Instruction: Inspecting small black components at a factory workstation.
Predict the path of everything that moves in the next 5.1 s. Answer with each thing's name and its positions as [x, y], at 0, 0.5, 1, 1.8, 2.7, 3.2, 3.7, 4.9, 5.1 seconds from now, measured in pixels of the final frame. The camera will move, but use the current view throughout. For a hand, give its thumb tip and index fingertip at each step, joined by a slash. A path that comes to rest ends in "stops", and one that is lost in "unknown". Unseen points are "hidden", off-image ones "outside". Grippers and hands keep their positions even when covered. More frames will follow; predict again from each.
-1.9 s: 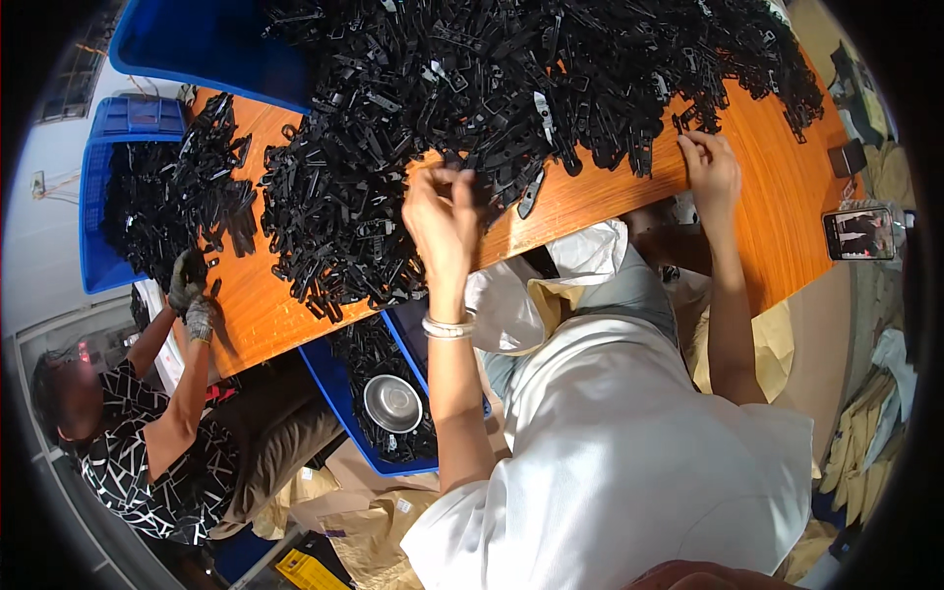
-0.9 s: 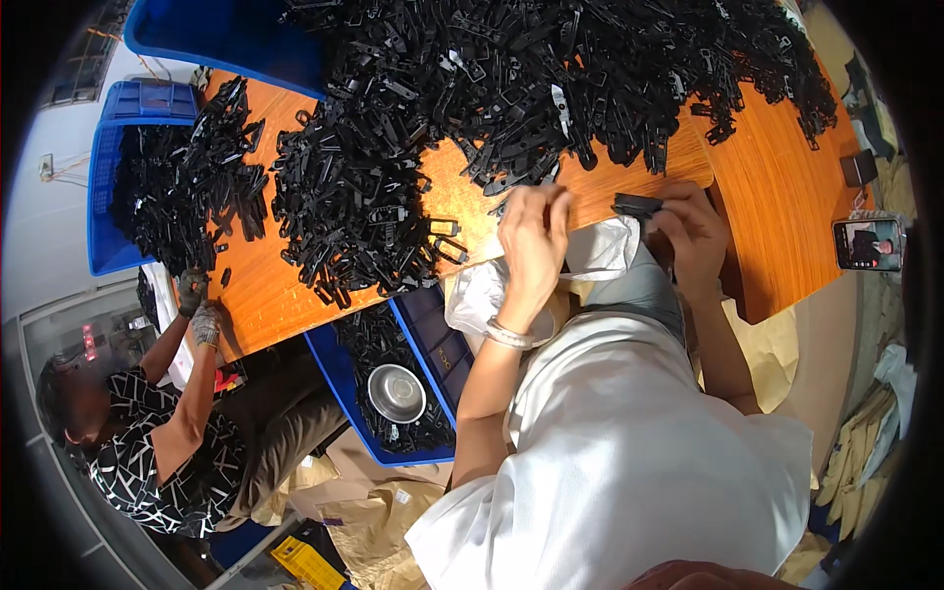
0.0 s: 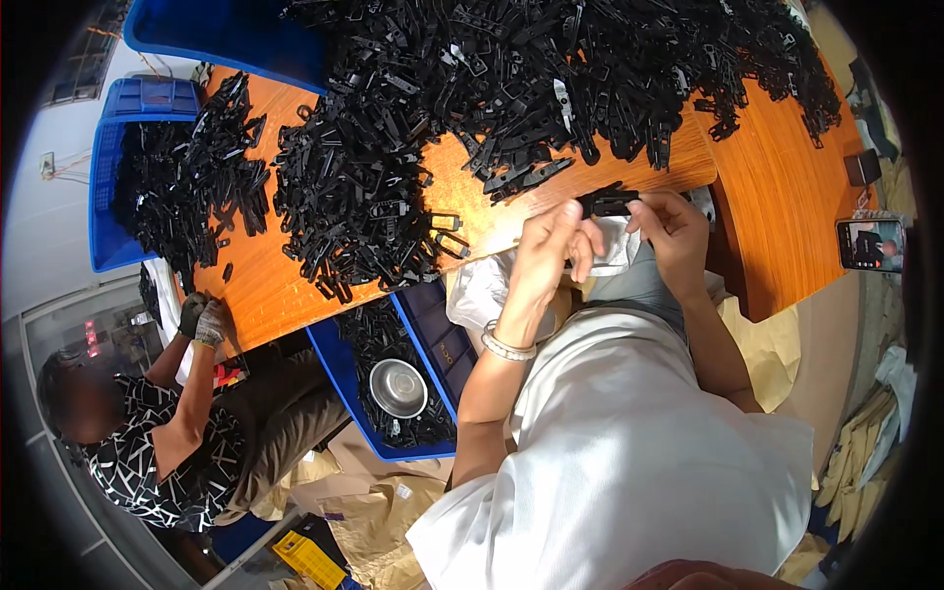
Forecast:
black plastic buckle assembly: [614, 201] [596, 213] [633, 188] [618, 185] [614, 197] [607, 219] [598, 227] hidden hidden
black plastic buckle assembly: hidden hidden hidden hidden hidden hidden hidden [466, 226] [491, 206]
flat black plastic lever: hidden hidden hidden [536, 63] [596, 179] [592, 187] [586, 220] hidden hidden
left hand: [565, 196]/[590, 230] [613, 219]/[613, 226] [576, 31]/[571, 30] [536, 57]/[544, 43] [589, 221]/[592, 172] [584, 205]/[595, 196] [595, 251]/[588, 211] [480, 241]/[475, 232] [500, 223]/[489, 217]
right hand: [634, 208]/[632, 210] [628, 217]/[621, 202] [664, 199]/[652, 191] [646, 195]/[636, 184] [642, 199]/[634, 181] [637, 223]/[632, 199] [627, 225]/[615, 196] [653, 216]/[647, 207] [733, 152]/[733, 141]

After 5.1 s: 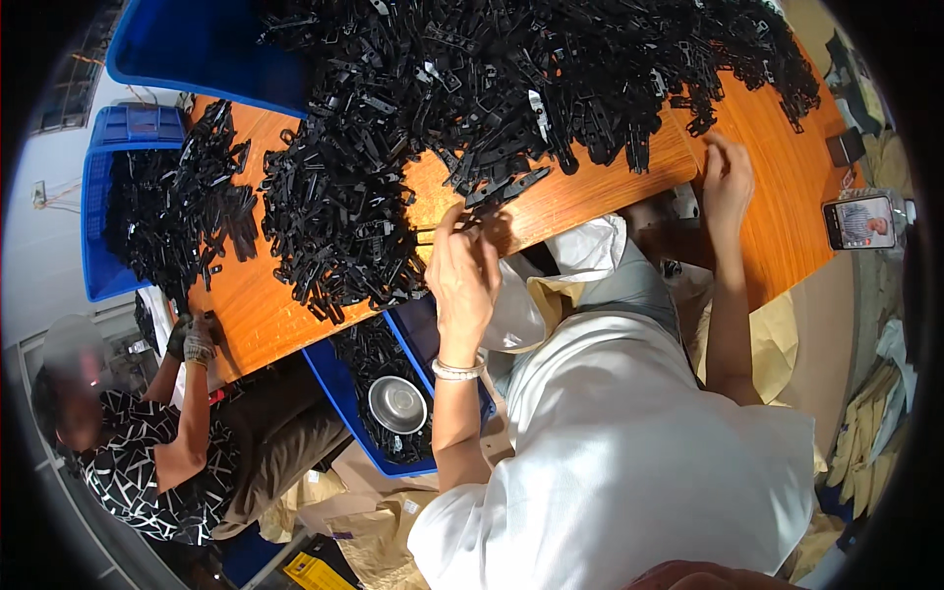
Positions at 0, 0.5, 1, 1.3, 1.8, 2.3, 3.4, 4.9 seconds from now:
black plastic buckle assembly: [472, 221] [528, 182] [548, 191] [550, 195] [592, 212] [635, 195] [564, 205] [579, 222]
black plastic cover strip: hidden hidden hidden hidden hidden hidden [512, 205] [548, 206]
left hand: [482, 237]/[471, 232] [533, 199]/[507, 166] [554, 207]/[538, 178] [554, 209]/[539, 180] [596, 232]/[584, 195] [523, 218]/[520, 205] [515, 227]/[507, 224] [519, 220]/[547, 194]
right hand: [710, 146]/[709, 134] [723, 124]/[723, 118] [737, 120]/[735, 116] [739, 132]/[735, 123] [623, 221]/[613, 209] [655, 203]/[648, 206] [583, 202]/[572, 206] [601, 218]/[595, 217]

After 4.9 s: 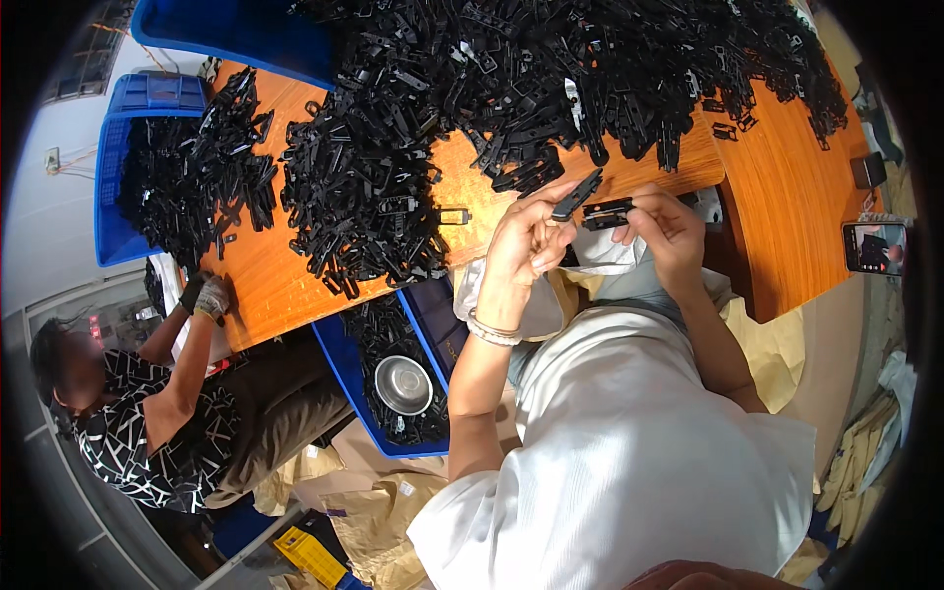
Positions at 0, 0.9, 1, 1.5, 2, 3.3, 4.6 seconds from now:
black plastic buckle assembly: [608, 214] [607, 202] [637, 188] [616, 194] [609, 182] [598, 230] hidden
black plastic buckle assembly: [453, 217] [453, 217] [453, 217] [453, 217] [453, 217] [453, 217] [561, 196]
flat black plastic lever: hidden hidden hidden hidden [560, 56] [588, 214] hidden
left hand: [547, 206]/[577, 183] [619, 208]/[615, 218] [627, 177]/[622, 183] [592, 50]/[589, 50] [563, 36]/[557, 45] [593, 249]/[591, 212] [567, 208]/[554, 173]
right hand: [630, 212]/[624, 210] [636, 209]/[627, 196] [657, 196]/[645, 185] [643, 201]/[633, 192] [627, 187]/[622, 175] [626, 231]/[616, 203] [704, 166]/[705, 154]

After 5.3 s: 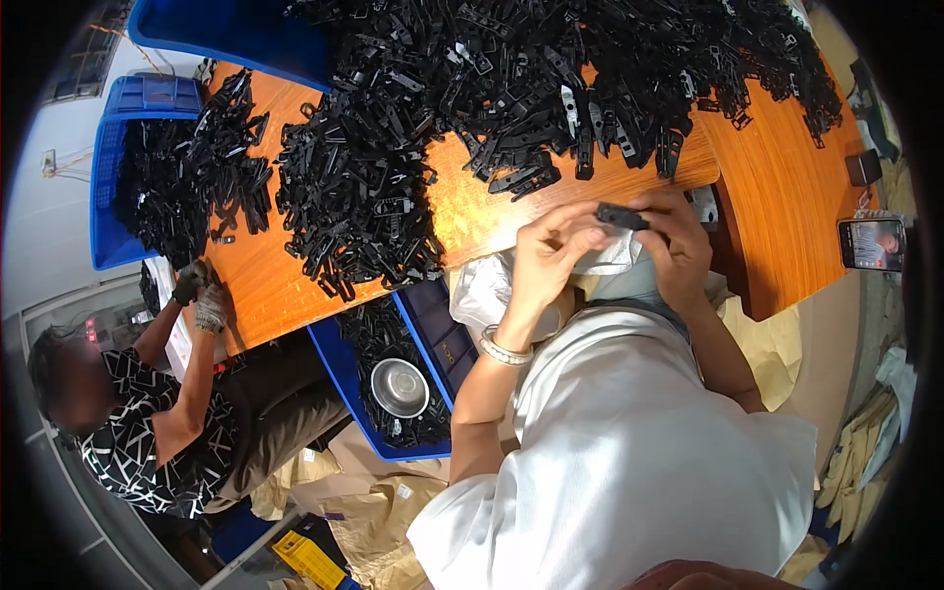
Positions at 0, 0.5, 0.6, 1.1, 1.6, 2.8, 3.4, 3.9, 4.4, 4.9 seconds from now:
black plastic buckle assembly: [621, 217] [610, 208] [608, 207] [588, 215] [631, 191] [604, 190] [605, 201] [597, 213] [586, 225] [579, 225]
flat black plastic lever: hidden hidden hidden hidden hidden [510, 83] [592, 180] [579, 196] [578, 215] [574, 215]
black plastic cover strip: hidden [550, 195] [564, 208] hidden hidden hidden hidden hidden hidden hidden
left hand: [592, 226]/[592, 211] [551, 210]/[547, 200] [563, 220]/[561, 207] [603, 228]/[601, 229] [610, 142]/[603, 138] [483, 89]/[480, 80] [564, 188]/[579, 181] [574, 216]/[577, 196] [578, 244]/[575, 211] [575, 245]/[575, 217]
right hand: [635, 232]/[638, 214] [633, 208]/[626, 208] [631, 203]/[623, 212] [620, 223]/[617, 221] [654, 198]/[642, 194] [631, 194]/[620, 185] [633, 209]/[631, 185] [621, 222]/[617, 203] [614, 224]/[607, 195] [605, 228]/[595, 198]

